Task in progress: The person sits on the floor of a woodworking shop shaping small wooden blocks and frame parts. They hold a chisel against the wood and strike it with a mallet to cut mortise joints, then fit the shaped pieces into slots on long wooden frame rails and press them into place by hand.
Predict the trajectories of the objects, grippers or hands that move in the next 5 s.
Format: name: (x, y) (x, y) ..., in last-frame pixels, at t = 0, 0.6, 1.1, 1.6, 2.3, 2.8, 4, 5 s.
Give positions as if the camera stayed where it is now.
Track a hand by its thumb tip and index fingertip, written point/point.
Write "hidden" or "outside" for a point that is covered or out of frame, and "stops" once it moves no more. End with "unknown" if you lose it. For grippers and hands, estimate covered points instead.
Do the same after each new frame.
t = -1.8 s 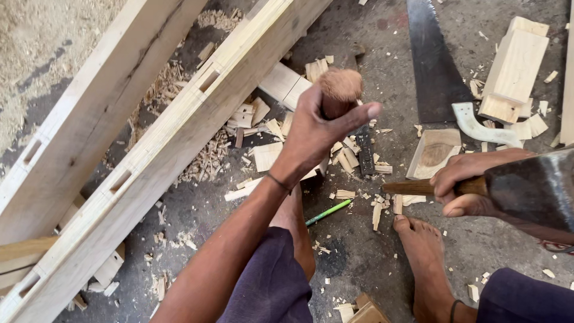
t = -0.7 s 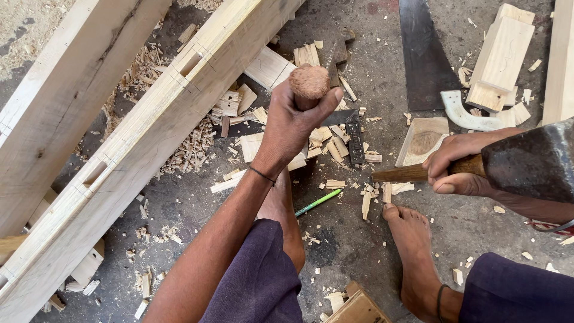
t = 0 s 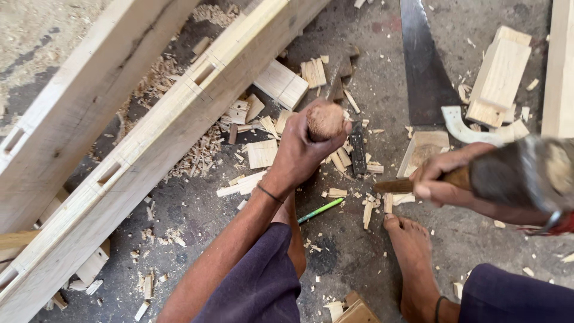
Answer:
wooden-handled chisel: (324, 124) (323, 144) (321, 145) (314, 145) (311, 126) (342, 134) (346, 138) (324, 132)
iron adze hammer with wooden handle: (493, 176) (407, 116) (423, 92) (391, 111) (410, 106) (515, 60) (482, 109) (439, 115)
left hand: (352, 134)/(340, 122) (343, 154)/(338, 140) (341, 151)/(335, 141) (334, 148)/(328, 139) (336, 130)/(328, 128) (369, 148)/(354, 134) (366, 152)/(364, 129) (354, 146)/(342, 135)
right hand: (437, 190)/(428, 179) (375, 160)/(377, 148) (375, 150)/(390, 150) (376, 147)/(364, 138) (396, 135)/(380, 127) (519, 100)/(465, 121) (426, 143)/(411, 145) (429, 144)/(443, 169)

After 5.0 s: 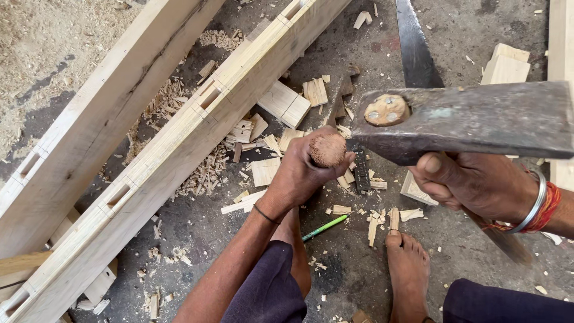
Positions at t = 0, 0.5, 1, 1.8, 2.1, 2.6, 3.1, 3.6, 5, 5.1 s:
wooden-handled chisel: (326, 151) (325, 165) (303, 170) (276, 177) (262, 178) (312, 182) (305, 168) (327, 126) (335, 150) (333, 150)
iron adze hammer with wooden handle: (439, 133) (443, 125) (370, 165) (446, 197) (459, 185) (458, 171) (460, 169) (480, 170) (474, 161) (471, 144)
short wooden block with tenon: hidden hidden hidden (309, 192) (308, 197) (312, 197) (290, 187) (307, 182) hidden hidden
left hand: (356, 164)/(344, 153) (345, 180)/(338, 164) (332, 182)/(333, 166) (300, 191)/(302, 181) (304, 188)/(306, 170) (315, 204)/(309, 196) (303, 187)/(302, 179) (345, 151)/(338, 122) (362, 166)/(351, 150) (360, 166)/(348, 152)
right hand: (431, 162)/(446, 185) (394, 171)/(381, 166) (374, 200)/(366, 181) (386, 247)/(390, 237) (387, 248)/(391, 238) (386, 248)/(390, 236) (388, 248)/(391, 235) (387, 245)/(392, 235) (390, 240)/(398, 236) (392, 239)/(398, 236)

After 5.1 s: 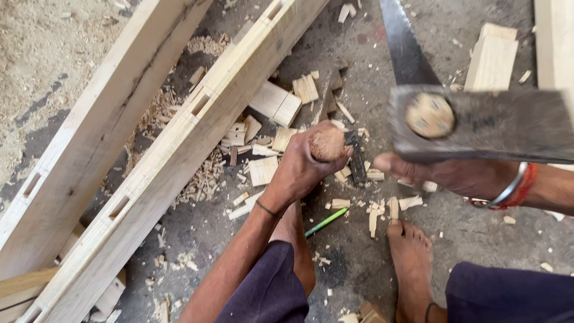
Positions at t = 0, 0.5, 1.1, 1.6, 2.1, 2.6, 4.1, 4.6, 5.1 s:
wooden-handled chisel: (326, 145) (322, 152) (325, 152) (332, 144) (349, 147) (349, 141) (337, 148) (325, 162) (299, 151)
iron adze hammer with wooden handle: (466, 127) (449, 86) (430, 119) (430, 108) (408, 123) (418, 134) (449, 109) (417, 126) (411, 146)
left hand: (353, 159)/(341, 145) (343, 166)/(335, 145) (344, 164)/(342, 146) (356, 154)/(350, 141) (367, 158)/(367, 139) (371, 156)/(372, 137) (359, 168)/(357, 147) (346, 179)/(352, 152) (334, 157)/(328, 149)

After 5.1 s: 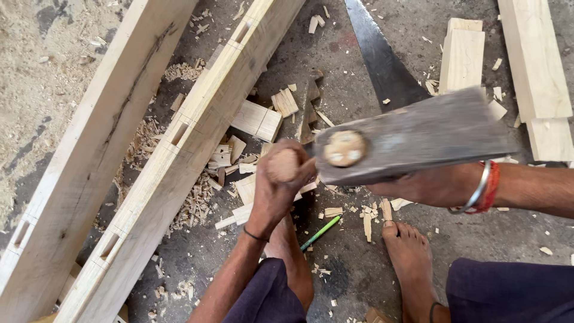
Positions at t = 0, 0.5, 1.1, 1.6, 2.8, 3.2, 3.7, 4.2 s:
wooden-handled chisel: (283, 166) (249, 197) (216, 165) (185, 267) (229, 242) (192, 207) (310, 137) (298, 136)
iron adze hammer with wooden handle: (399, 144) (455, 156) (459, 143) (450, 141) (451, 140) (472, 132) (481, 133) (478, 127)
short wooden block with tenon: (303, 188) (298, 195) (243, 176) (233, 216) (281, 201) (288, 200) stops
left hand: (318, 168)/(312, 160) (295, 192)/(298, 180) (233, 168)/(212, 138) (189, 222)/(187, 232) (242, 223)/(245, 235) (225, 197)/(219, 206) (340, 140)/(328, 136) (326, 140)/(317, 129)
right hand: (388, 235)/(393, 225) (388, 238)/(391, 227) (389, 239)/(392, 228) (387, 238)/(390, 228) (386, 237)/(389, 230) (386, 236)/(389, 230) (394, 234)/(398, 228) (399, 231)/(404, 225)

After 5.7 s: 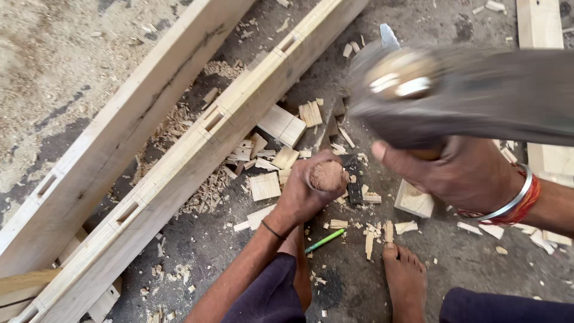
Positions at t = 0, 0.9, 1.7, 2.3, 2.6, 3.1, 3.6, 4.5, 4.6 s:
wooden-handled chisel: (326, 177) (356, 164) (352, 167) (328, 161) (333, 166) (328, 174) (301, 164) (255, 196) (261, 202)
iron adze hammer with wooden handle: (444, 103) (508, 108) (414, 147) (438, 133) (463, 111) (488, 102) (454, 157) (445, 205) (446, 205)
short wooden block with tenon: (314, 195) (314, 195) (314, 195) (314, 195) (314, 195) (314, 195) (314, 195) (309, 197) (274, 219)
left hand: (345, 186)/(341, 175) (374, 175)/(368, 163) (373, 175)/(372, 159) (356, 169)/(344, 166) (358, 174)/(347, 170) (351, 183)/(346, 174) (335, 160)/(328, 158) (302, 207)/(301, 190) (303, 208)/(304, 190)
right hand: (386, 230)/(388, 215) (391, 252)/(401, 251) (400, 206)/(402, 187) (401, 180)/(419, 180) (410, 169)/(414, 159) (405, 169)/(394, 139) (385, 264)/(389, 255) stops

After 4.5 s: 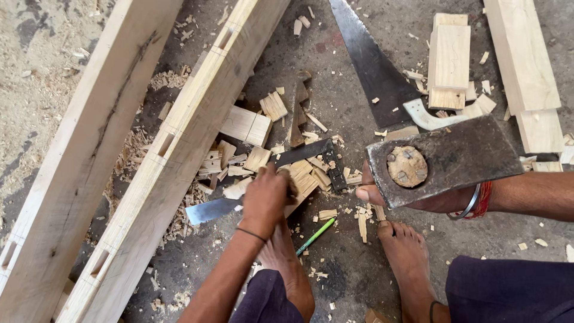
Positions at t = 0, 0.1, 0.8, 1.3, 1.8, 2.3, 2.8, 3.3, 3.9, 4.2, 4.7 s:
wooden-handled chisel: (240, 203) (248, 207) (282, 186) (279, 181) (289, 144) (294, 144) (291, 146) (287, 144) (310, 156) (304, 164) (304, 175)
iron adze hammer with wooden handle: (435, 164) (436, 164) (436, 152) (444, 141) (462, 127) (465, 121) (465, 123) (461, 125) (447, 77) (384, 90) (373, 119)
short wooden block with tenon: (294, 192) (264, 223) (278, 210) (280, 202) (290, 197) (290, 197) (290, 197) (290, 197) hidden hidden hidden
left hand: (291, 202)/(285, 185) (293, 202)/(289, 184) (292, 206)/(289, 198) (284, 201)/(283, 189) (320, 151)/(311, 138) (321, 151)/(312, 144) (321, 155)/(312, 147) (320, 154)/(309, 149) (331, 168)/(326, 151) (329, 173)/(325, 155) (329, 179)/(323, 153)
right hand: (386, 236)/(388, 225) (387, 236)/(388, 225) (385, 235)/(388, 227) (385, 235)/(387, 226) (386, 234)/(388, 225) (392, 227)/(394, 218) (395, 229)/(396, 218) (391, 215)/(390, 200) (360, 155)/(346, 117) (365, 170)/(362, 144) (392, 224)/(397, 216)

